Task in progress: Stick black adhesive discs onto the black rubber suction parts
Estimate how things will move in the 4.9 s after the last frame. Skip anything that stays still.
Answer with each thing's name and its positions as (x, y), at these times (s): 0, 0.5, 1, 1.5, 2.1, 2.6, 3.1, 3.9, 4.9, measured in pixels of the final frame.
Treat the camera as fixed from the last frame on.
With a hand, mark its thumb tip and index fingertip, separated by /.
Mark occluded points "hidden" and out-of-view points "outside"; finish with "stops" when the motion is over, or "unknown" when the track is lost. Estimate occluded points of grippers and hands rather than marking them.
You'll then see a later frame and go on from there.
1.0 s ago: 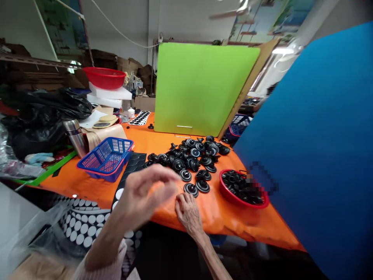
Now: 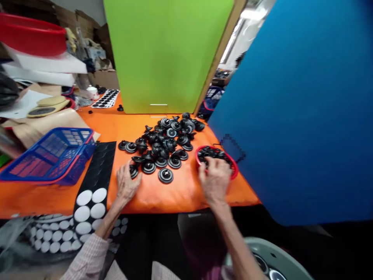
black round suction part: (133, 170) (133, 177) (139, 187) (146, 190) (148, 189) (147, 188) (127, 165) (117, 169) (117, 169)
black round suction part: hidden (138, 161) (138, 161) (138, 161) (138, 161) (138, 161) (138, 161) (134, 176) (136, 183)
small black cap: hidden (201, 167) (179, 187) (156, 193) (154, 197) hidden hidden hidden hidden
small black cap: hidden hidden hidden hidden hidden hidden (205, 159) (178, 186) (148, 183)
left hand: (141, 173)/(135, 160) (137, 177)/(132, 174) (143, 187)/(135, 181) (153, 197)/(147, 184) (151, 195)/(150, 183) (149, 192)/(148, 185) (130, 166)/(127, 160) (130, 168)/(132, 171) (137, 180)/(140, 177)
right hand: (199, 166)/(201, 161) (197, 169)/(197, 165) (179, 191)/(176, 184) (155, 197)/(154, 188) (155, 194)/(155, 187) (153, 193)/(151, 189) (203, 159)/(203, 159) (178, 186)/(175, 183) (149, 187)/(147, 177)

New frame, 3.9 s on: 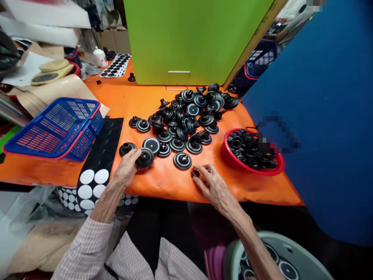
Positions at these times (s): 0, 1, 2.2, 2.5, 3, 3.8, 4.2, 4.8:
black round suction part: (145, 158) (147, 169) (139, 159) (136, 145) stops
black round suction part: (151, 145) (151, 145) (151, 145) (151, 145) (167, 163) (161, 176) stops
small black cap: (196, 173) (162, 170) hidden hidden hidden hidden hidden hidden
small black cap: hidden hidden hidden (240, 154) (232, 159) (177, 178) (170, 184) hidden
left hand: (140, 149)/(143, 152) (148, 165)/(152, 161) (140, 162)/(138, 151) (137, 145)/(123, 134) (168, 172)/(174, 159) (162, 172)/(169, 171) (168, 180)/(169, 175) (164, 179)/(163, 171)
right hand: (197, 173)/(193, 169) (163, 175)/(160, 163) (157, 172)/(164, 156) (242, 153)/(239, 153) (232, 157)/(232, 162) (178, 182)/(177, 173) (169, 188)/(165, 173) (163, 180)/(165, 173)

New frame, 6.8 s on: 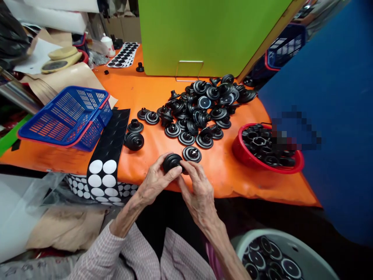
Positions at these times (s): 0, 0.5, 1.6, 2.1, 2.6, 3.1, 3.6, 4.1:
black round suction part: (173, 163) (176, 163) (170, 161) (148, 130) stops
black round suction part: (192, 154) (192, 154) (192, 154) (192, 154) (187, 154) (167, 162) (175, 165) (176, 165)
small black cap: hidden hidden hidden (260, 142) (208, 169) (208, 168) (186, 170) hidden
left hand: (179, 169)/(176, 155) (179, 171)/(179, 160) (176, 165)/(172, 157) (162, 137)/(151, 128) (187, 150)/(184, 151) (172, 160)/(169, 154) (180, 170)/(178, 157) (182, 170)/(180, 159)
right hand: (181, 174)/(178, 162) (179, 169)/(180, 166) (176, 165)/(173, 160) (259, 142)/(260, 136) (212, 164)/(206, 171) (208, 171)/(203, 166) (184, 174)/(181, 164) (183, 170)/(183, 165)

